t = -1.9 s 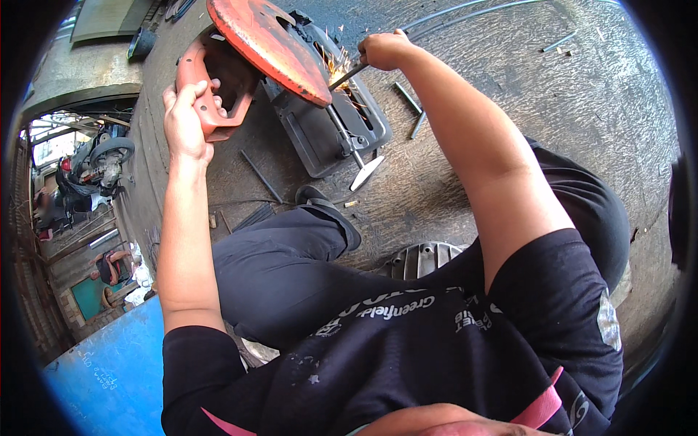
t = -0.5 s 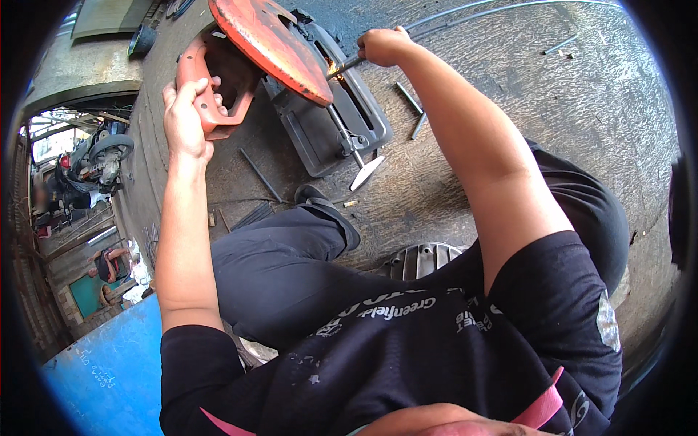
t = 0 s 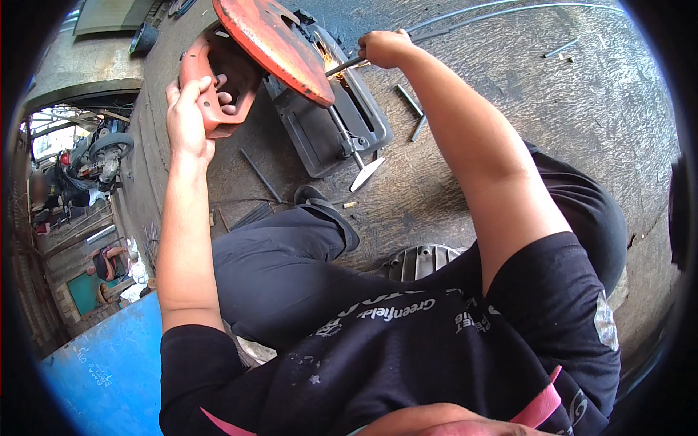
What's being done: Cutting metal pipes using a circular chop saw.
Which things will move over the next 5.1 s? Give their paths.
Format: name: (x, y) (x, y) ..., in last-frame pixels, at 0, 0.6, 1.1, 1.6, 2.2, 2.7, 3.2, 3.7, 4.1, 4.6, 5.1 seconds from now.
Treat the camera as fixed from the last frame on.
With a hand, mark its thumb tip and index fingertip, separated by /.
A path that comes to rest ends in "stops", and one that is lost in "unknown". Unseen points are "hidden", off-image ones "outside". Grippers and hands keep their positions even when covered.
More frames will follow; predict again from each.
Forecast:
short gray metal pipe: (376, 52) (418, 59) outside (243, 48) (147, 117) (144, 136) (148, 147) (280, 88) (405, 103) (372, 118) (376, 116)
orange chop saw head with handle: (253, 54) (250, 57) (236, 60) (157, 206) (157, 206) (157, 206) (157, 206) (157, 206) (241, 60) (247, 52) (247, 51)
left hand: (203, 79)/(201, 71) (206, 75)/(200, 71) (218, 65)/(206, 67) (174, 38)/(188, 7) (100, 102)/(109, 85) (83, 120)/(94, 115) (88, 136)/(89, 130) (224, 56)/(216, 43) (198, 42)/(189, 47) (199, 60)/(205, 60) (199, 63)/(200, 64)
right hand: (364, 57)/(365, 54) (397, 60)/(401, 57) outside (226, 52)/(218, 43) (169, 153)/(182, 123) (176, 160)/(185, 139) (187, 163)/(183, 137) (267, 69)/(270, 79) (392, 83)/(391, 100) (357, 104)/(361, 122) (360, 106)/(362, 117)

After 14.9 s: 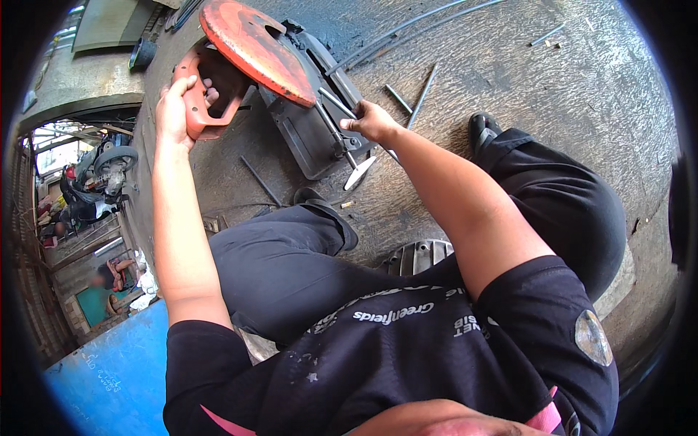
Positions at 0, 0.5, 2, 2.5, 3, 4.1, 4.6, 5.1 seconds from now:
short gray metal pipe: (366, 124) (374, 124) (388, 126) (378, 120) (378, 117) (366, 114) (366, 117) (383, 109)
right hand: (338, 125)/(353, 118) (350, 127)/(359, 124) (368, 129)/(371, 127) (355, 120)/(358, 119) (355, 117)/(366, 115) (352, 119)/(349, 104) (353, 121)/(350, 104) (366, 108)/(366, 100)

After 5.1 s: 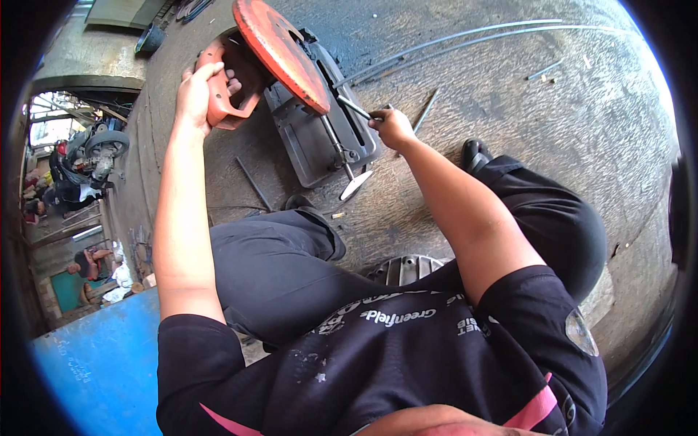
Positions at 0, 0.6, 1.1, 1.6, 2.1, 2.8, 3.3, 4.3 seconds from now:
short gray metal pipe: (384, 126) outside (61, 105) (70, 168) (61, 226) (89, 274) (91, 280) (102, 281)
orange chop saw head with handle: (258, 63) (194, 114) stops
left hand: (220, 63)/(214, 62) (144, 49)/(161, 33) (75, 235)/(38, 158) (83, 289)/(24, 221) (40, 259)/(28, 186) (65, 302)/(45, 277) (75, 314)/(54, 277) (75, 307)/(55, 283)
right hand: (368, 124)/(369, 116) outside (68, 118)/(56, 114) (74, 159)/(60, 170) (59, 210)/(73, 198) (140, 285)/(117, 239) (141, 291)/(111, 248) (149, 278)/(121, 253)

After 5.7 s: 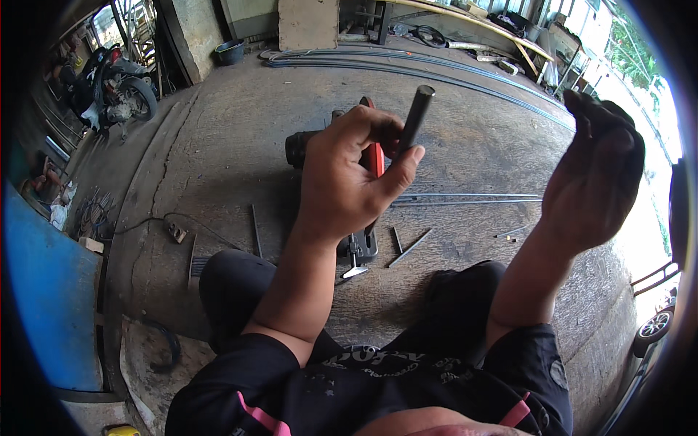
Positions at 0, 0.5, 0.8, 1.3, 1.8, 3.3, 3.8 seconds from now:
short gray metal pipe: (393, 169) (388, 158) (438, 166) (425, 194) (419, 197) (404, 195) (405, 195)
orange chop saw head with handle: (358, 147) (358, 147) (358, 147) (375, 148) (372, 151) stops
left hand: (419, 154)/(404, 140) (400, 123)/(388, 123) (405, 132)/(389, 131) (353, 129)/(326, 130) (347, 131)/(326, 128) (339, 126)/(328, 129) (339, 126)/(328, 129)
right hand: (616, 137)/(605, 89) (406, 182)/(392, 135) (413, 175)/(430, 182) (427, 198)/(424, 199) (421, 203)/(418, 203) (410, 203)/(406, 201) (410, 203)/(406, 202)

